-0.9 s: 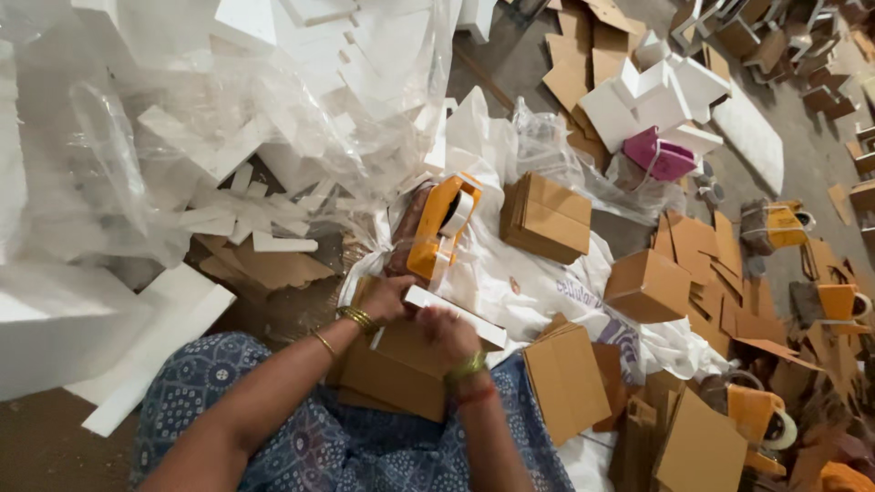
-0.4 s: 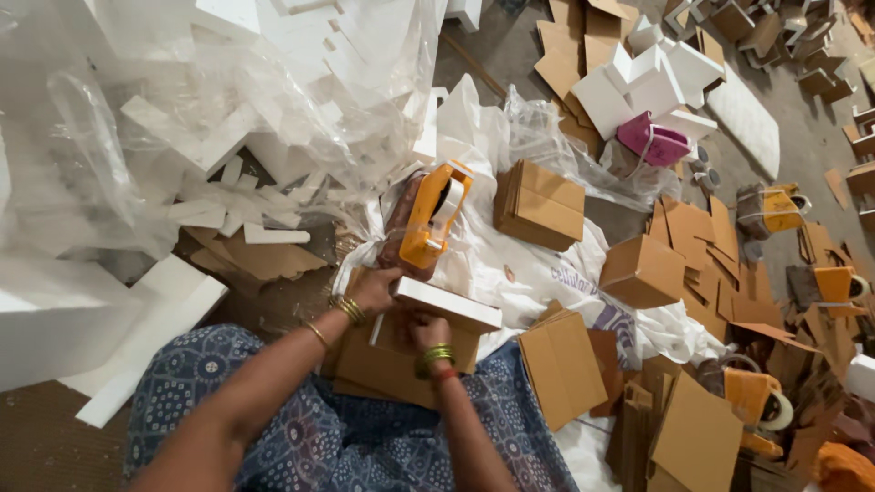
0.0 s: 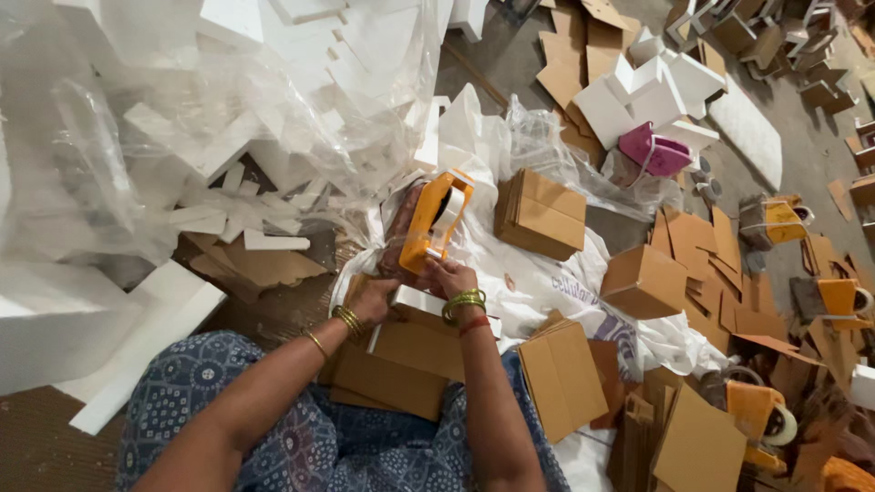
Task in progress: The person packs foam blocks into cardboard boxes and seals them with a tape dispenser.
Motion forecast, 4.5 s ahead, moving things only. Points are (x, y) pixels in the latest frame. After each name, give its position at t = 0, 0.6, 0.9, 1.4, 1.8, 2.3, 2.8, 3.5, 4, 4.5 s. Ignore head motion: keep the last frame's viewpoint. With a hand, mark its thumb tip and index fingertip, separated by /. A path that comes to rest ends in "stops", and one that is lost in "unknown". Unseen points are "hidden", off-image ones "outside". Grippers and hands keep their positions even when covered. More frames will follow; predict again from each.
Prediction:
cardboard-covered foam corner piece: (429, 328) (424, 328) (422, 324) (420, 317) (376, 312) (378, 308) (376, 309) (375, 312) (375, 324) (400, 323)
left hand: (409, 317)/(404, 290) (407, 308)/(400, 278) (404, 311)/(403, 282) (416, 301)/(410, 275) (400, 299)/(412, 279) (401, 298)/(412, 282) (394, 297)/(409, 286) (398, 295)/(409, 292) (409, 304)/(412, 299) (370, 294)/(386, 275)
right hand: (432, 261)/(428, 271) (420, 273)/(423, 270) (422, 311)/(424, 288) (420, 346)/(437, 339) (443, 244)/(443, 252) (432, 318)/(426, 320) (422, 315)/(424, 317) (428, 265)/(429, 268) (424, 313)/(425, 298) (452, 305)/(455, 282)

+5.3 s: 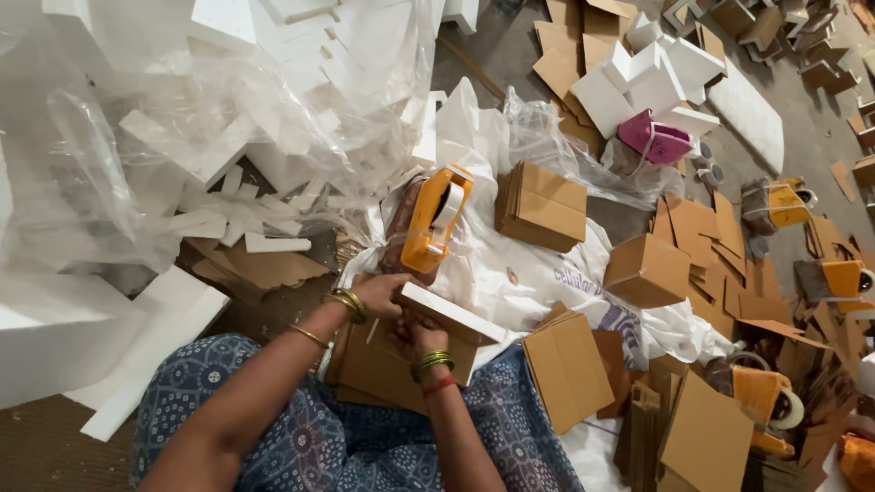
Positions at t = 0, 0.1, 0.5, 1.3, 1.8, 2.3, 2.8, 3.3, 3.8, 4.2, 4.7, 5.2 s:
cardboard-covered foam corner piece: (437, 329) (439, 331) (426, 328) (414, 325) (400, 392) hidden hidden hidden hidden hidden hidden hidden
white foam corner piece: (153, 347) (153, 347) (153, 347) (153, 347) (153, 347) (184, 304) (492, 364) (516, 343) (444, 370) (443, 369) (505, 343) (454, 363)
creased brown cardboard sheet: (390, 365) (390, 365) (390, 365) (390, 365) (390, 365) (390, 365) (390, 365) (390, 365) (390, 365) (457, 408) (501, 411) (474, 367)
left hand: (401, 309)/(420, 286) (400, 313)/(418, 288) (404, 312)/(401, 287) (397, 297)/(400, 273) (331, 281)/(333, 266) (198, 313)/(181, 282) (452, 389)/(457, 385) (373, 340)/(392, 301) (378, 328)/(383, 315) (370, 322)/(372, 316) (377, 375)/(374, 327) (399, 290)/(408, 273)
right hand: (408, 315)/(409, 317) (409, 311)/(410, 317) (440, 272)/(445, 273) (418, 265)/(420, 275) (446, 392)/(452, 358) (587, 360)/(598, 323) (528, 374)/(541, 356) (541, 371)/(565, 363) (485, 385)/(497, 358) (477, 387)/(489, 369) (541, 362)/(561, 348) (497, 367)/(506, 344)

